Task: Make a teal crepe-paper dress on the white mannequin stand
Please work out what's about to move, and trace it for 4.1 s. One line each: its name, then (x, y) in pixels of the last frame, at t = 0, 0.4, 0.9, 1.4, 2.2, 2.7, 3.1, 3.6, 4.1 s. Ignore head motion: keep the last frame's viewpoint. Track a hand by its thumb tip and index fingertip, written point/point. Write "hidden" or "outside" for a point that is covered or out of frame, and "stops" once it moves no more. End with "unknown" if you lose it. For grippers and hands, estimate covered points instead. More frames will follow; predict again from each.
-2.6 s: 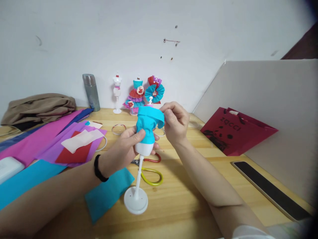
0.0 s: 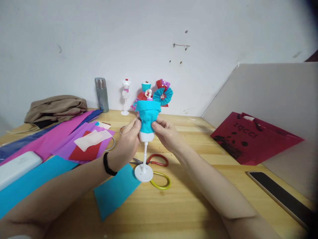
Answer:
white mannequin stand with teal paper bodice: (147, 133) (146, 135) (145, 136) (144, 133) (155, 130) (148, 134) (140, 132) stops
left hand: (147, 115)/(150, 121) (138, 115)/(132, 111) (133, 114)/(133, 118) (132, 114)/(135, 113) (154, 128)/(161, 127) (152, 127)/(154, 123) (139, 118)/(146, 120) (144, 117)/(148, 121) (145, 116)/(150, 120)
right hand: (151, 123)/(148, 127) (151, 123)/(145, 128) (149, 125)/(142, 129) (150, 126)/(145, 129) (152, 121)/(156, 124) (146, 128)/(145, 131) (145, 131)/(141, 122) (143, 132)/(139, 125) (159, 119)/(154, 121)

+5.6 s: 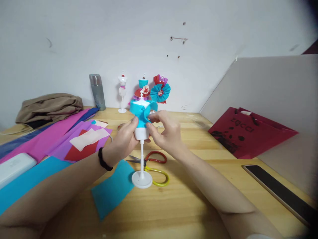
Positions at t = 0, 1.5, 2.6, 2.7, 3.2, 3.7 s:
white mannequin stand with teal paper bodice: (142, 132) (140, 133) (149, 141) stops
left hand: (140, 113)/(150, 117) (143, 117)/(147, 121) (153, 124)/(158, 134) (154, 124)/(158, 137) (155, 125)/(157, 138) (156, 128)/(156, 138)
right hand: (150, 122)/(149, 123) (148, 128)/(140, 127) (163, 114)/(162, 115) (161, 113)/(161, 115) (161, 115)/(161, 112) (162, 113)/(161, 113)

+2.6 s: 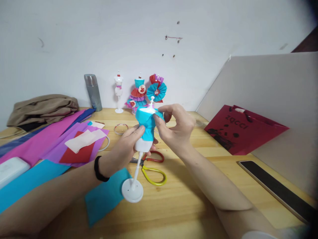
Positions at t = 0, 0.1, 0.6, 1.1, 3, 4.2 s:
white mannequin stand with teal paper bodice: (145, 141) (145, 141) (146, 142) (147, 142) hidden (121, 134)
scissors with red and yellow handles: (151, 166) (151, 166) (151, 166) (151, 166) (144, 166) (164, 139)
right hand: (158, 113)/(157, 115) (156, 113)/(156, 115) (156, 115)/(156, 112) (157, 113)/(156, 113) (149, 169)/(136, 157) (159, 151)/(155, 144)

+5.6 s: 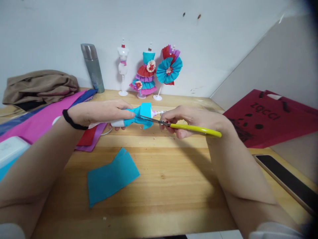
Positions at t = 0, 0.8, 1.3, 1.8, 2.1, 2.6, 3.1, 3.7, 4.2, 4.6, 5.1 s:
white mannequin stand with teal paper bodice: (125, 119) (125, 119) (125, 119) (125, 118) (125, 117) (130, 114) (134, 111) (136, 107) (136, 106) (136, 105) (139, 108)
scissors with red and yellow handles: (177, 126) (177, 126) (176, 126) (176, 125) (176, 124) (179, 119) (182, 115) (190, 123) (170, 138) (158, 149) (157, 152)
right hand: (173, 141)/(164, 132) (172, 141)/(163, 131) (171, 141)/(163, 132) (169, 141)/(164, 132) (169, 140)/(163, 132) (166, 132)/(160, 127) (170, 127)/(170, 127) (178, 141)/(174, 131) (161, 154)/(164, 141) (157, 155)/(154, 149) (153, 114)/(152, 116)

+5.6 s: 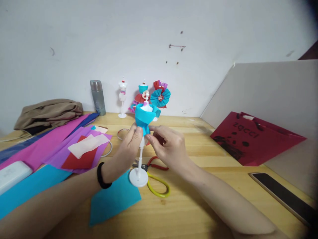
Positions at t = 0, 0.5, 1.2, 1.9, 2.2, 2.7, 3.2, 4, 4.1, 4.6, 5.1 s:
white mannequin stand with teal paper bodice: (143, 133) (147, 135) (149, 137) (148, 138) (147, 140) (145, 140) (151, 137) (148, 140) (148, 140) (144, 140) (134, 128)
left hand: (141, 126)/(150, 130) (158, 131)/(154, 128) (156, 139)/(151, 129) (155, 133)/(149, 140) (148, 130)/(142, 144) (146, 129)/(143, 142) (143, 124)/(146, 137) unknown
right hand: (148, 133)/(144, 133) (149, 134)/(147, 132) (152, 130)/(157, 133) (148, 132)/(154, 134) (147, 135)/(152, 137) (144, 135)/(154, 140) (153, 136)/(155, 139) (155, 135)/(149, 133) (155, 136)/(149, 134) (146, 130)/(148, 143) (155, 175)/(155, 170)

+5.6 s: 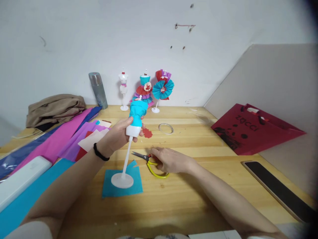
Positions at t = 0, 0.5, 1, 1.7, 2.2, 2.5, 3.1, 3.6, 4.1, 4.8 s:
white mannequin stand with teal paper bodice: (134, 127) (125, 129) (124, 132) (129, 136) (128, 136) (129, 137) stops
scissors with red and yellow handles: (154, 163) (174, 154) (166, 134) (164, 134) (164, 134) (163, 135) (162, 135) (164, 135) stops
left hand: (137, 116)/(143, 119) (125, 114)/(133, 119) (127, 118)/(133, 121) (131, 121)/(138, 126) (131, 121)/(138, 127) (133, 124)/(140, 129) (134, 123)/(141, 130) stops
right hand: (160, 165)/(151, 159) (173, 169)/(162, 153) (165, 145)/(153, 137) (163, 146)/(152, 139) (166, 145)/(152, 139) (164, 148)/(152, 139) (162, 147)/(152, 139) (162, 147)/(154, 139) (160, 148)/(154, 140) (163, 144)/(155, 140)

